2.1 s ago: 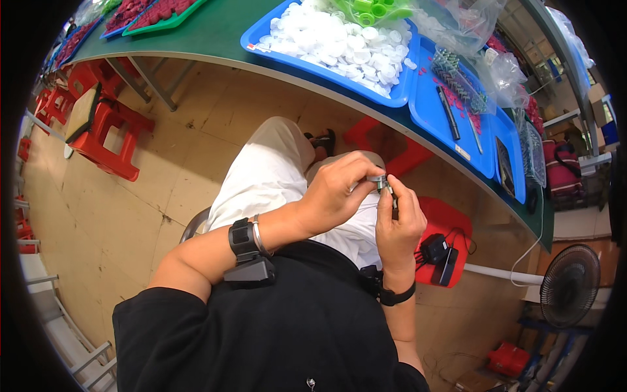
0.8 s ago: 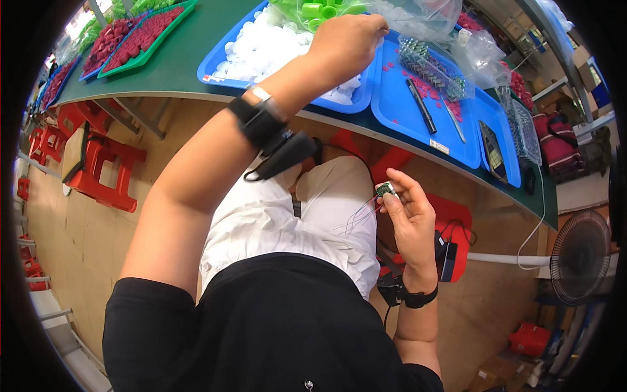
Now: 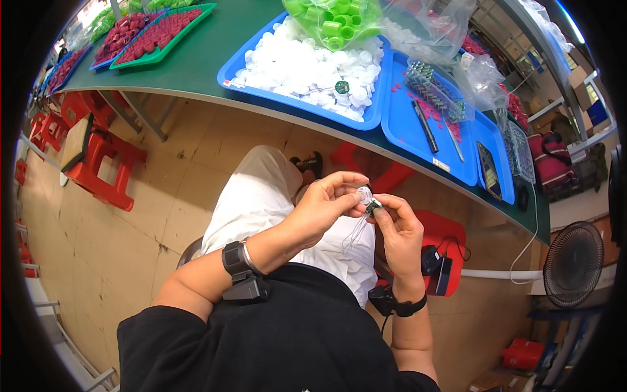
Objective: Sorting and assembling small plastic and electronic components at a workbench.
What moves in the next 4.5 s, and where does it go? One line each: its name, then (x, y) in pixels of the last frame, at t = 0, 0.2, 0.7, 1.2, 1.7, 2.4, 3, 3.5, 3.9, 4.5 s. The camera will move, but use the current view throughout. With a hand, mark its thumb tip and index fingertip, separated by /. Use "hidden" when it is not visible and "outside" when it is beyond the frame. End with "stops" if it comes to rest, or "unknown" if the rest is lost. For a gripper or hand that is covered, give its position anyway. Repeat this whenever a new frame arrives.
round green circuit board with wires: (372, 206) (371, 206) (372, 203) (368, 203) (365, 203) (362, 208) (379, 168) (336, 77) stops
small white plastic cap: (363, 195) (364, 196) (366, 200) (366, 199) (362, 200) (360, 204) (377, 167) hidden hidden hidden
small white plastic cap: hidden hidden hidden hidden hidden hidden hidden hidden (341, 47) (363, 173)
left hand: (362, 194)/(367, 184) (359, 196)/(365, 185) (359, 194)/(367, 196) (362, 200)/(368, 199) (361, 206)/(365, 200) (361, 211)/(366, 201) (363, 169)/(377, 156) (340, 57)/(338, 49) (339, 47)/(338, 42) (358, 171)/(363, 164)
right hand: (380, 209)/(377, 198) (377, 210)/(372, 201) (377, 207)/(375, 199) (375, 207)/(376, 201) (368, 210)/(373, 200) (372, 211)/(376, 202) (372, 213)/(377, 207) (365, 215)/(371, 206) (372, 212)/(374, 202) (381, 209)/(380, 198)

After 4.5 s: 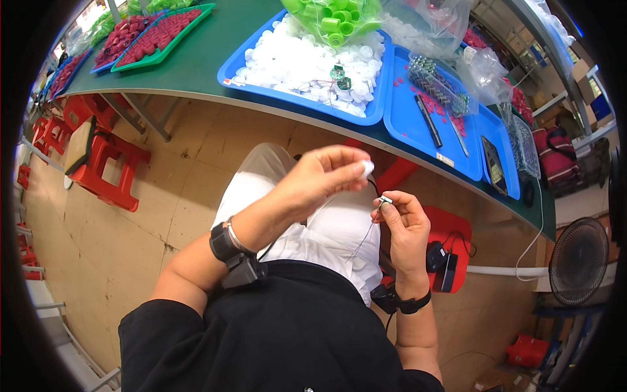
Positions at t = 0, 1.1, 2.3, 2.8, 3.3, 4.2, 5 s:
round green circuit board with wires: (385, 201) (380, 203) (371, 201) (373, 203) (362, 200) (396, 202) (384, 207)
small white plastic cap: (366, 169) (362, 193) (363, 198) (370, 201) (358, 197) (392, 200) (380, 206)
left hand: (361, 167)/(367, 160) (355, 182)/(369, 185) (360, 199)/(363, 194) (364, 205)/(369, 199) (359, 203)/(364, 192) (352, 28)/(353, 22) (349, 37)/(355, 27)
right hand: (386, 205)/(384, 194) (381, 207)/(382, 197) (374, 208)/(377, 202) (376, 207)/(379, 203) (366, 209)/(370, 196) (401, 200)/(396, 191) (385, 209)/(383, 196)

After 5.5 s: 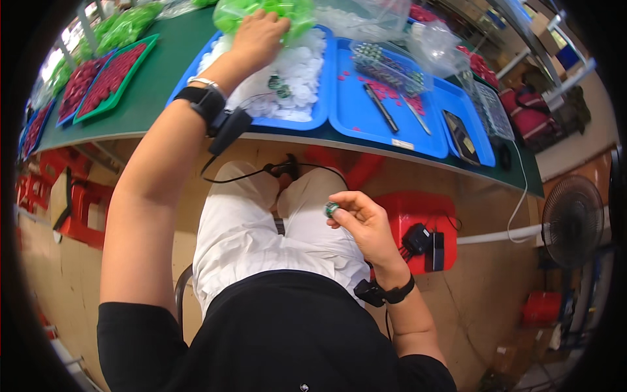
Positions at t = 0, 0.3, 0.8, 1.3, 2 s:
round green circuit board with wires: (332, 210) (337, 211) (333, 206) (341, 207) (453, 146)
left hand: (278, 42)/(283, 28) (283, 25)/(274, 10) (252, 5)/(247, 8) (261, 113)/(274, 124) (389, 79)/(388, 65)
right hand: (336, 211)/(330, 199) (340, 213)/(335, 202) (337, 208)/(333, 195) (343, 209)/(339, 197) (461, 126)/(451, 129)

